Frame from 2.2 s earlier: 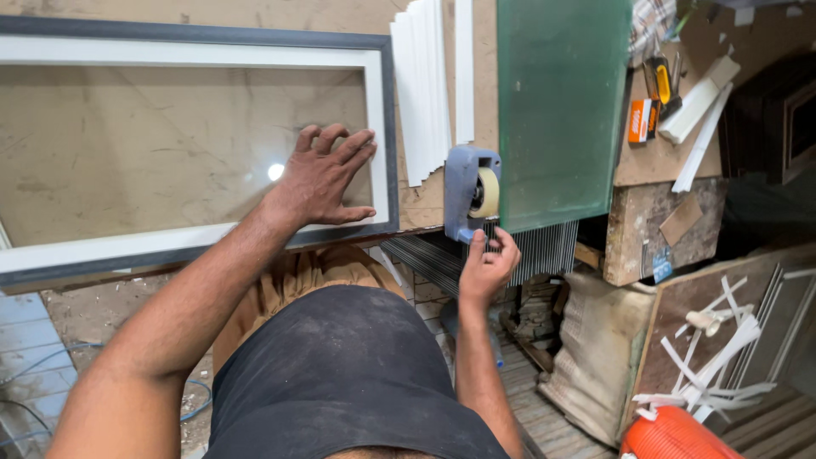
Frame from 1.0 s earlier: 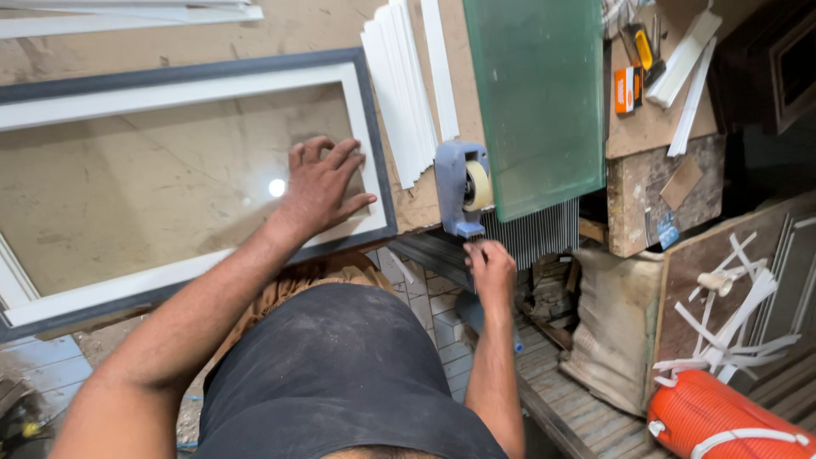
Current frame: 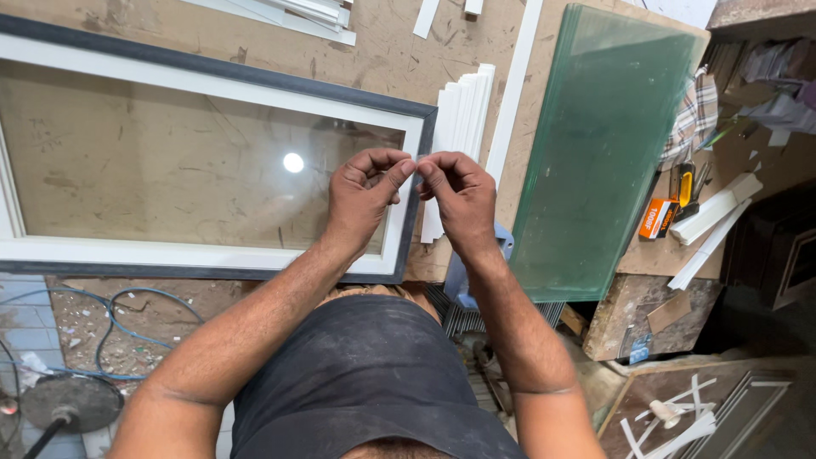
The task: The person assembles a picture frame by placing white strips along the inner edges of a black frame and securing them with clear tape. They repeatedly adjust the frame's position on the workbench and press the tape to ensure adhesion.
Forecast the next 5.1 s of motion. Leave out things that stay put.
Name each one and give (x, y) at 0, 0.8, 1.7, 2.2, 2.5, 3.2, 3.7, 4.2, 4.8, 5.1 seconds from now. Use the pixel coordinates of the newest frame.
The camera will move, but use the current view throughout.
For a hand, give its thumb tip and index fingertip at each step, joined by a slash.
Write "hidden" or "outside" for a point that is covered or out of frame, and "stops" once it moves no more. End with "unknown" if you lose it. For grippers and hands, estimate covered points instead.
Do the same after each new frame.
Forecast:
short white strip: hidden hidden hidden (465, 160) (462, 166) (330, 264) (226, 287) (16, 222) outside outside
piece of clear tape: (417, 163) (406, 117) (413, 123) hidden hidden hidden hidden hidden hidden hidden
piece of clear tape: hidden hidden hidden hidden hidden hidden (478, 308) (456, 305) (247, 352) (204, 359)
left hand: (409, 169)/(407, 160) (407, 155)/(389, 125) (399, 155)/(411, 115) (399, 164)/(401, 105) (391, 208)/(392, 160) (323, 288)/(321, 258) (225, 313)/(217, 284) (12, 258)/outside outside outside
right hand: (423, 167)/(422, 162) (412, 115)/(423, 114) (431, 215)/(453, 223) (443, 213)/(445, 222) (445, 230)/(442, 234) (483, 305)/(481, 301) (479, 312)/(473, 309) (459, 305)/(457, 303) (243, 349)/(255, 353) (195, 358)/(214, 360)

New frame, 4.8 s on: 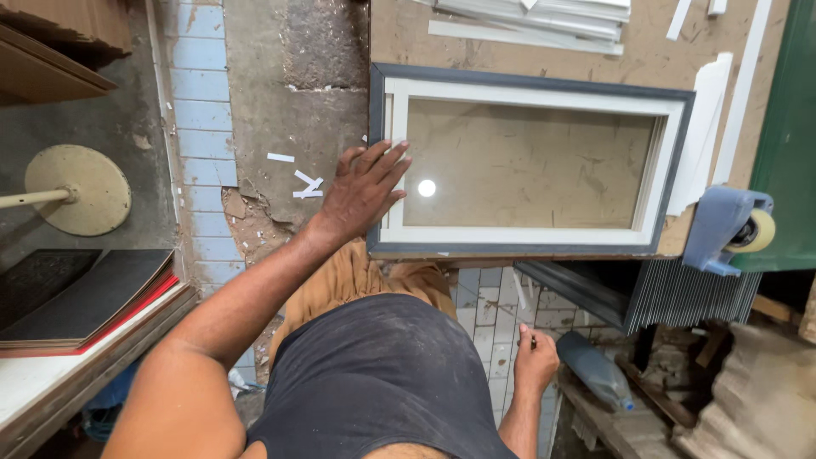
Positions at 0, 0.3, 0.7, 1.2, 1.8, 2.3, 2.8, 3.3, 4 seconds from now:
piece of clear tape: (525, 329) (513, 328) (496, 284) (431, 242) (415, 235) (406, 228) hidden hidden hidden
left hand: (401, 195)/(404, 160) (395, 198)/(401, 167) (399, 207)/(405, 166) (400, 222)/(407, 164) (401, 223)/(405, 165) (400, 219)/(407, 160) (400, 218)/(381, 153) (401, 257)/(362, 205) (412, 262)/(352, 214)
right hand: (525, 325)/(529, 330) (511, 326)/(518, 330) (494, 289)/(491, 285) (431, 250)/(434, 236) (407, 233)/(424, 230) (397, 233)/(423, 230) (523, 239)/(550, 241) (780, 265)/(770, 264) (751, 272)/(742, 272)

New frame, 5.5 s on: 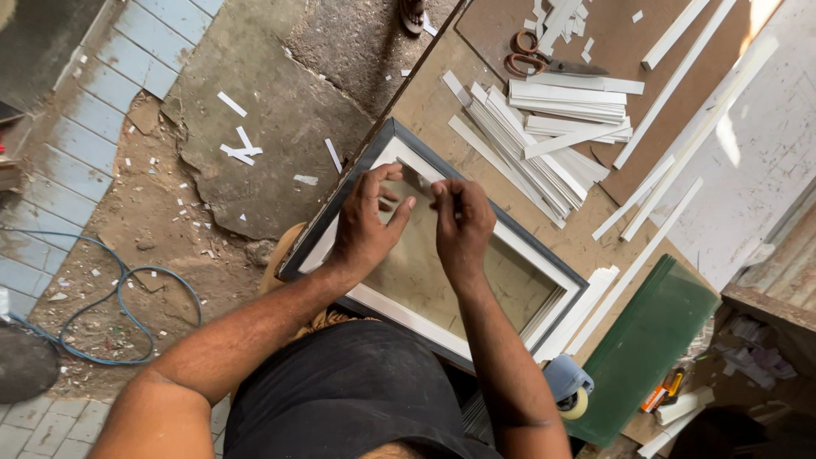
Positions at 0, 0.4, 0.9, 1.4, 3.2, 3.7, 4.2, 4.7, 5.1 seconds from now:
short white strip: (347, 210) (352, 196) (352, 197) (346, 198) hidden hidden (321, 119) stops
black rectangular picture frame: hidden hidden hidden hidden (434, 393) (441, 390) (421, 357) (396, 277) (415, 208)
piece of clear tape: (418, 180) (405, 149) (401, 148) (394, 148) hidden hidden hidden hidden hidden
left hand: (411, 203)/(400, 175) (414, 205)/(401, 156) (416, 206)/(403, 158) (402, 194)/(396, 158) unknown
right hand: (436, 185)/(440, 191) (412, 142)/(416, 141) (400, 142)/(418, 134) (398, 179)/(402, 153) (442, 414)/(466, 420) (448, 419)/(465, 420) (459, 420)/(461, 410) outside (541, 338)/(549, 328)

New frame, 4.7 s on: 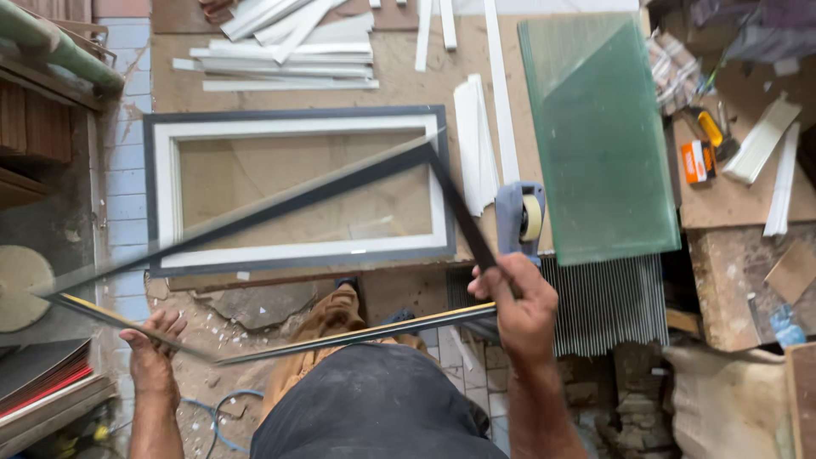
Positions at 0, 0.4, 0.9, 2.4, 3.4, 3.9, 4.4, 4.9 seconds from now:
black rectangular picture frame: (287, 255) (297, 208) (307, 214) (306, 206) (306, 206) (306, 206) (308, 204) (315, 194)
rectangular glass pane: (597, 134) (597, 134) (597, 134) (623, 147) (303, 206) (301, 205) (300, 202) (306, 189)
left hand: (123, 333)/(159, 311) (151, 228)/(134, 226) (186, 292)/(163, 260) (330, 319)/(315, 333) (145, 224)/(127, 203) (167, 232)/(150, 212) (168, 233)/(150, 212) (171, 227)/(142, 201)
right hand: (490, 268)/(484, 262) (435, 202)/(443, 192) (446, 253)/(456, 233) (693, 256)/(683, 264) (454, 211)/(462, 189) (432, 211)/(442, 189) (431, 212)/(440, 190) (426, 210)/(434, 186)

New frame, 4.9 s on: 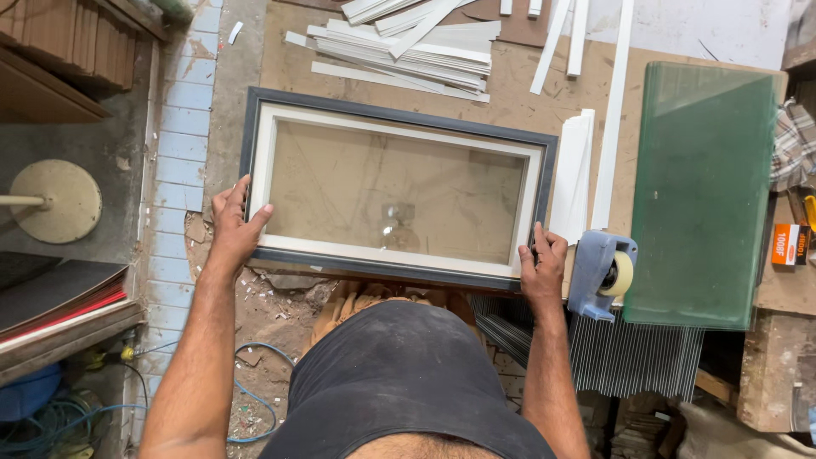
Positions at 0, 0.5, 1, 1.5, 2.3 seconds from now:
left hand: (272, 210)/(249, 177) (278, 206)/(252, 172) (253, 238)/(242, 217) (249, 242)/(236, 226) (244, 237)/(245, 228)
right hand: (522, 247)/(537, 224) (521, 245)/(539, 223) (528, 275)/(541, 266) stops

